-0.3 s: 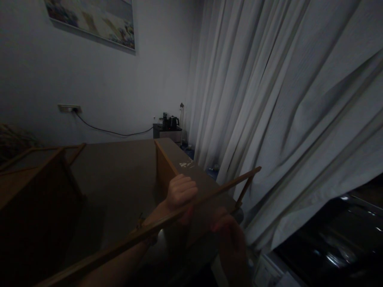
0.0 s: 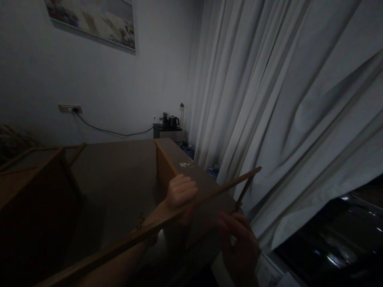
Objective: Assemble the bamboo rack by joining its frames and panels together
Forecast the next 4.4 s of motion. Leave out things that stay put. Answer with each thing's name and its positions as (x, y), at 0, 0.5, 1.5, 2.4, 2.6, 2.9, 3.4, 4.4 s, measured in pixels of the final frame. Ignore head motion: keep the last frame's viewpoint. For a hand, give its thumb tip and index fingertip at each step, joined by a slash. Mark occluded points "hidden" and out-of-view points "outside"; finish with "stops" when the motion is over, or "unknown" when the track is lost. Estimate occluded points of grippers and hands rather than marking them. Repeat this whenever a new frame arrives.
small metal hex key: (209, 217) (205, 217) (205, 217) (201, 218) stops
left hand: (196, 203)/(192, 201) (197, 204)/(192, 205) (196, 206)/(190, 204) (196, 202)/(196, 198) (195, 207)/(197, 199) (195, 207)/(200, 202) (193, 207)/(197, 201) (203, 197)/(205, 184)
right hand: (220, 224)/(215, 216) (215, 229)/(210, 222) (213, 226)/(204, 215) (207, 246)/(200, 223) (208, 246)/(199, 223) (209, 248)/(199, 227) (206, 242)/(197, 226) (219, 233)/(208, 234)

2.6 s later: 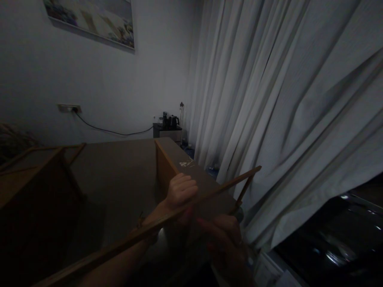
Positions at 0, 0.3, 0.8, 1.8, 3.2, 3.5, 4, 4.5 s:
left hand: (195, 206)/(198, 198) (195, 205)/(200, 201) (193, 205)/(197, 200) (203, 196)/(205, 183) (203, 197)/(205, 184) (201, 196)/(195, 195) (196, 200)/(191, 200) unknown
right hand: (208, 245)/(200, 222) (209, 246)/(199, 226) (207, 240)/(198, 224) (219, 232)/(208, 233) (214, 231)/(205, 231) (214, 246)/(201, 239) (211, 243)/(204, 231) (215, 232)/(211, 223)

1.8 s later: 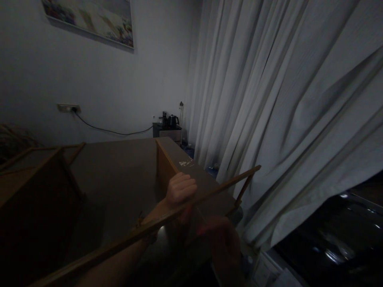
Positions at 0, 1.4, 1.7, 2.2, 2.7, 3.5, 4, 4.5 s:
left hand: (203, 195)/(204, 183) (202, 196)/(204, 183) (200, 195)/(194, 194) (195, 199)/(190, 199) unknown
right hand: (218, 231)/(207, 232) (213, 230)/(203, 230) (213, 245)/(199, 237) (209, 242)/(202, 230) (214, 231)/(210, 222) (210, 224)/(202, 221) (209, 245)/(198, 225) (217, 224)/(210, 217)

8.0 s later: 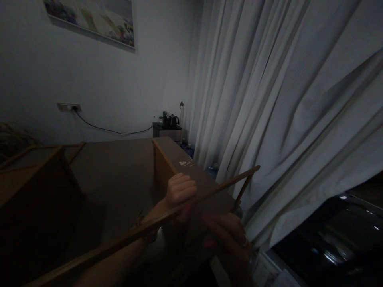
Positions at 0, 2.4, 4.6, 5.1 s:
left hand: (193, 204)/(196, 199) (201, 195)/(197, 193) (192, 204)/(193, 199) unknown
right hand: (207, 239)/(205, 222) (218, 211)/(210, 231) (217, 214)/(212, 234) (204, 217)/(205, 238)

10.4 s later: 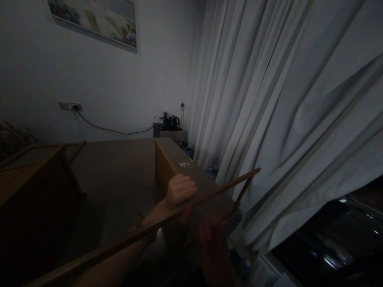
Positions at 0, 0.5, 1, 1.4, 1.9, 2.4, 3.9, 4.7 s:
right hand: (221, 225)/(198, 228) (212, 229)/(200, 226) (207, 234)/(200, 230) (207, 236)/(195, 225) (204, 243)/(199, 226) (216, 218)/(211, 209) (215, 226)/(208, 216) (208, 224)/(202, 210)

